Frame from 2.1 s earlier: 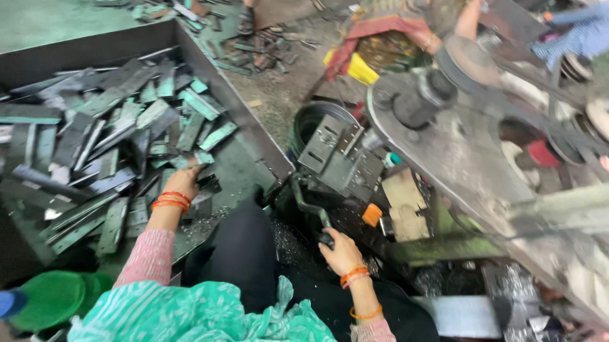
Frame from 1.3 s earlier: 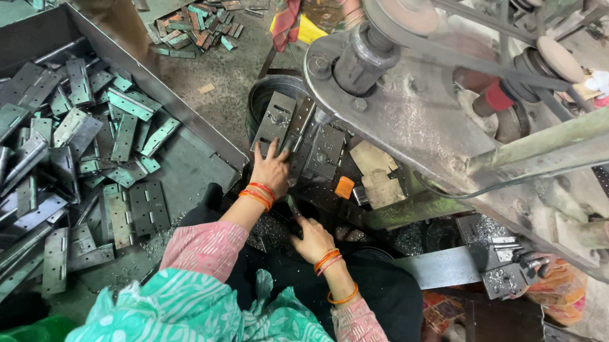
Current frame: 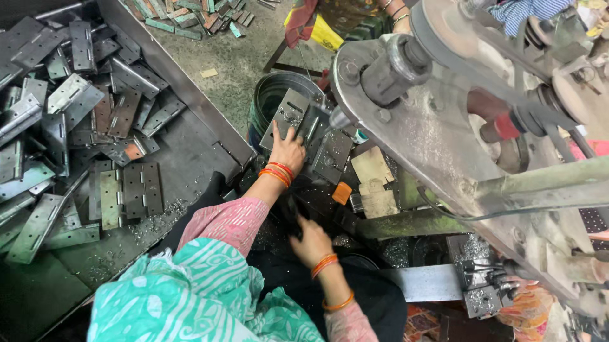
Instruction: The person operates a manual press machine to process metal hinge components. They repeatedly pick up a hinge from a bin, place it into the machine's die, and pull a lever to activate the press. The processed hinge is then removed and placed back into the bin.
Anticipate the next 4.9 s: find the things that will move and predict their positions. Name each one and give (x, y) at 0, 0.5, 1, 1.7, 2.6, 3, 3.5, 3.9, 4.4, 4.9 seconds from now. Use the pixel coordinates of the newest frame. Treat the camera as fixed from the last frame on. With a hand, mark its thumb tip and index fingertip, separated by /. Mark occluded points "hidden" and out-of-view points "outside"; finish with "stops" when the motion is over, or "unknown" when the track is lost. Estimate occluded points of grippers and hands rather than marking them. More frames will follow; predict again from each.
metal lever with black grip: (296, 222) (295, 222) (289, 241) (291, 240) (292, 230) (304, 229) (309, 234) (317, 228) (297, 225) (297, 225)
steel butt hinge: (311, 130) (313, 129) (315, 131) (321, 129) (315, 123) (315, 129) (307, 154) (312, 160) (319, 160) (308, 143)
left hand: (300, 155)/(298, 152) (300, 157)/(297, 154) (303, 157)/(301, 154) (308, 158)/(305, 154) (301, 157)/(297, 153) (300, 163)/(299, 151) (289, 181)/(288, 172) (301, 168)/(306, 155) (289, 146)/(295, 122) (290, 170)/(293, 158)
right hand: (292, 238)/(298, 215) (292, 237)/(298, 215) (285, 256)/(289, 234) (288, 253)/(293, 233) (292, 239)/(298, 220) (294, 232)/(300, 211) (294, 233)/(299, 211) (307, 210)/(319, 193) (334, 180)/(338, 169) (293, 218)/(304, 194)

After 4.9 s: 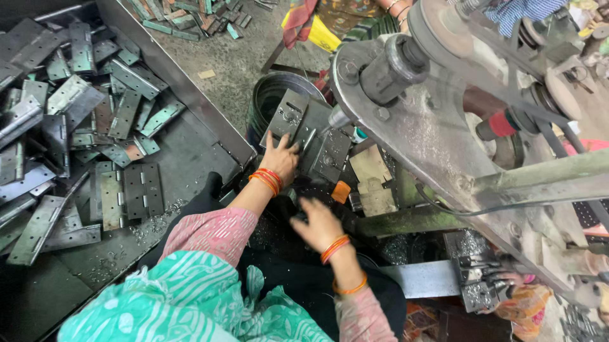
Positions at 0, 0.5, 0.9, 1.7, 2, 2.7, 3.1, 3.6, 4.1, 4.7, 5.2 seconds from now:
metal lever with black grip: (298, 217) (291, 228) (285, 236) (280, 240) (288, 233) (281, 242) (284, 231) (287, 231) (290, 228) (295, 223) (287, 237)
steel butt hinge: (307, 144) (309, 139) (310, 129) (316, 120) (318, 121) (296, 110) hidden hidden hidden hidden hidden
greenish steel butt hinge: (117, 199) (117, 199) (117, 199) (117, 199) (117, 199) (117, 199) (117, 193) (117, 186) (234, 137) (313, 126) (316, 125)
left hand: (289, 171)/(292, 160) (294, 165)/(292, 159) (296, 158)/(294, 153) (304, 146)/(302, 146) (306, 157)/(303, 152) (302, 145)/(302, 124) (141, 184)/(134, 176) (153, 192)/(133, 176) (236, 141)/(230, 125) (290, 174)/(297, 165) (302, 168)/(309, 156)
right hand: (293, 220)/(303, 196) (288, 242)/(297, 217) (279, 252)/(282, 232) (277, 253)/(282, 231) (287, 244)/(294, 223) (287, 244)/(293, 223) (295, 225)/(299, 208) (294, 228)/(299, 211) (285, 233)/(289, 216) (288, 234)/(293, 211) (279, 254)/(283, 233)

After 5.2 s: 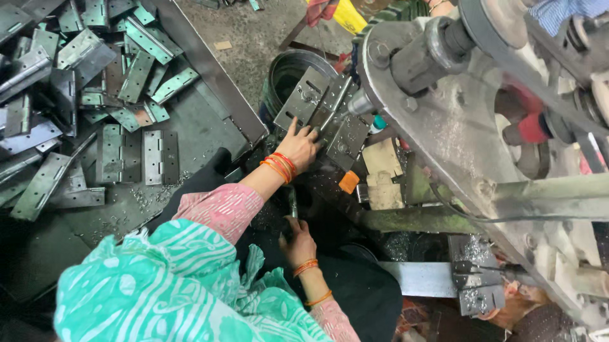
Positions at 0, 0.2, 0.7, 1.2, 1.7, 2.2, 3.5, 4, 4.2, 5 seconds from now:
metal lever with black grip: (291, 223) (301, 215) (294, 221) (289, 222) (285, 223) (301, 205) (314, 227) (291, 223) (289, 223) (293, 218)
greenish steel butt hinge: (333, 109) (328, 104) (323, 111) (328, 106) (328, 96) (326, 109) (313, 136) (318, 130) (320, 127) (321, 117)
left hand: (312, 154)/(319, 142) (308, 145)/(305, 141) (311, 139)/(308, 136) (319, 137)/(316, 132) (319, 125)/(315, 120) (311, 138)/(307, 139) (309, 150)/(309, 132) (302, 154)/(303, 145) (301, 152)/(303, 144) (307, 142)/(306, 138)
right hand: (280, 239)/(286, 218) (294, 226)/(302, 205) (286, 231)/(293, 210) (278, 237)/(283, 217) (277, 236)/(282, 216) (295, 215)/(302, 196) (313, 171)/(318, 153) (284, 233)/(295, 208) (278, 234)/(286, 212) (286, 230)/(293, 210)

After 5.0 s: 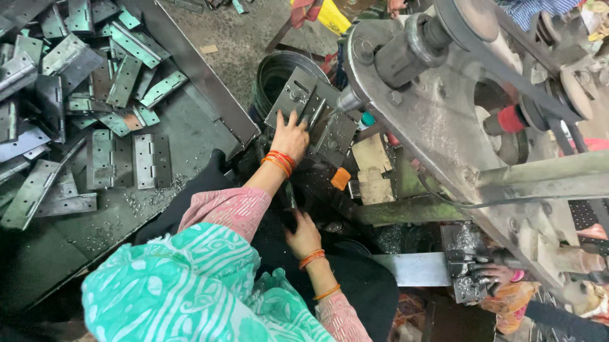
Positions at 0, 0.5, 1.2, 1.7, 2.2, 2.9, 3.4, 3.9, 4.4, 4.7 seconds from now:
metal lever with black grip: (291, 217) (293, 212) (298, 209) (289, 217) (305, 201) (297, 201) (298, 200) (286, 218) (293, 213) (293, 217)
greenish steel butt hinge: (317, 115) (318, 112) (323, 105) (328, 93) hidden hidden hidden hidden hidden hidden
dark steel butt hinge: (152, 161) (152, 161) (152, 161) (152, 161) (149, 150) (197, 116) (322, 107) (322, 94) (325, 92) (325, 99)
left hand: (303, 140)/(302, 137) (304, 140)/(302, 136) (309, 139)/(306, 134) (311, 126)/(309, 120) (177, 162)/(162, 148) (206, 128)/(184, 100) (296, 168)/(298, 147) (304, 141)/(313, 128) (306, 133)/(303, 129) (306, 136)/(304, 133)
right hand: (285, 229)/(291, 209) (286, 225)/(295, 203) (292, 221)/(299, 201) (281, 231)/(286, 212) (298, 205)/(304, 190) (292, 208)/(296, 193) (293, 211)/(300, 193) (276, 234)/(281, 211) (286, 226)/(292, 204) (285, 227)/(292, 206)

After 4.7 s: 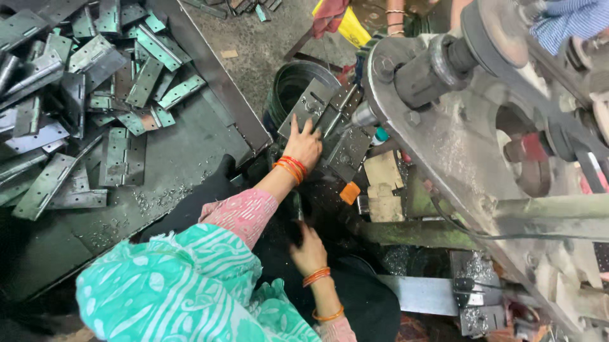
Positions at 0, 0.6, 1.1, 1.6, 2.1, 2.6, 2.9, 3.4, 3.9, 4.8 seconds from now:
metal lever with black grip: (298, 228) (297, 223) (288, 227) (309, 214) (290, 229) (302, 211) (302, 211) (306, 204) stops
dark steel butt hinge: (340, 112) (339, 113) (333, 113) (336, 110) (338, 105) (335, 116) (335, 118) (335, 118) (337, 108) (329, 143)
left hand: (318, 146)/(315, 143) (321, 143)/(318, 140) (312, 147)/(312, 140) (320, 140)/(318, 135) (325, 131)/(322, 126) (305, 159)/(302, 157) (309, 147)/(312, 135) (311, 150)/(306, 146) (320, 128)/(319, 117) (311, 160)/(314, 150)
right hand: (289, 237)/(298, 217) (291, 234)/(299, 214) (278, 241)/(284, 222) (304, 222)/(309, 205) (282, 241)/(289, 218) (295, 223)/(304, 203) (294, 226)/(304, 203) (300, 216)/(308, 198) (297, 216)/(306, 198) (298, 205)/(311, 187)

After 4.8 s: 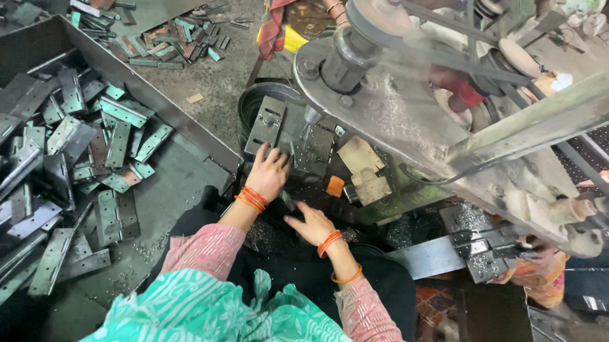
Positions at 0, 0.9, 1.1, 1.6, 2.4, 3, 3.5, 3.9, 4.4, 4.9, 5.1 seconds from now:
metal lever with black grip: (294, 212) (310, 229) (296, 202) (294, 222) (289, 228) (289, 222) (291, 226) (287, 244) (301, 218) stops
dark steel butt hinge: (290, 152) (292, 152) (293, 146) (294, 143) (294, 128) (291, 128) (295, 124) (299, 119) (198, 160) hidden hidden
grey-green steel butt hinge: (119, 215) (119, 215) (119, 215) (119, 215) (119, 215) (119, 215) (119, 215) (119, 215) (119, 215) (138, 203) (148, 201)
left hand: (286, 172)/(286, 163) (284, 182)/(282, 162) (281, 173)/(282, 161) (282, 164)/(281, 160) (287, 152)/(287, 149) (280, 159)/(281, 154) (287, 155)/(285, 151) (291, 150)/(289, 145) (207, 168)/(200, 154) (150, 211)/(147, 205) (164, 216)/(158, 201)
right hand: (288, 217)/(296, 197) (293, 187)/(294, 165) (295, 213)/(299, 191) (291, 236)/(293, 214) (286, 244)/(290, 222) (286, 237)/(288, 216) (288, 241)/(290, 221) (279, 256)/(280, 236) (295, 225)/(297, 210) stops

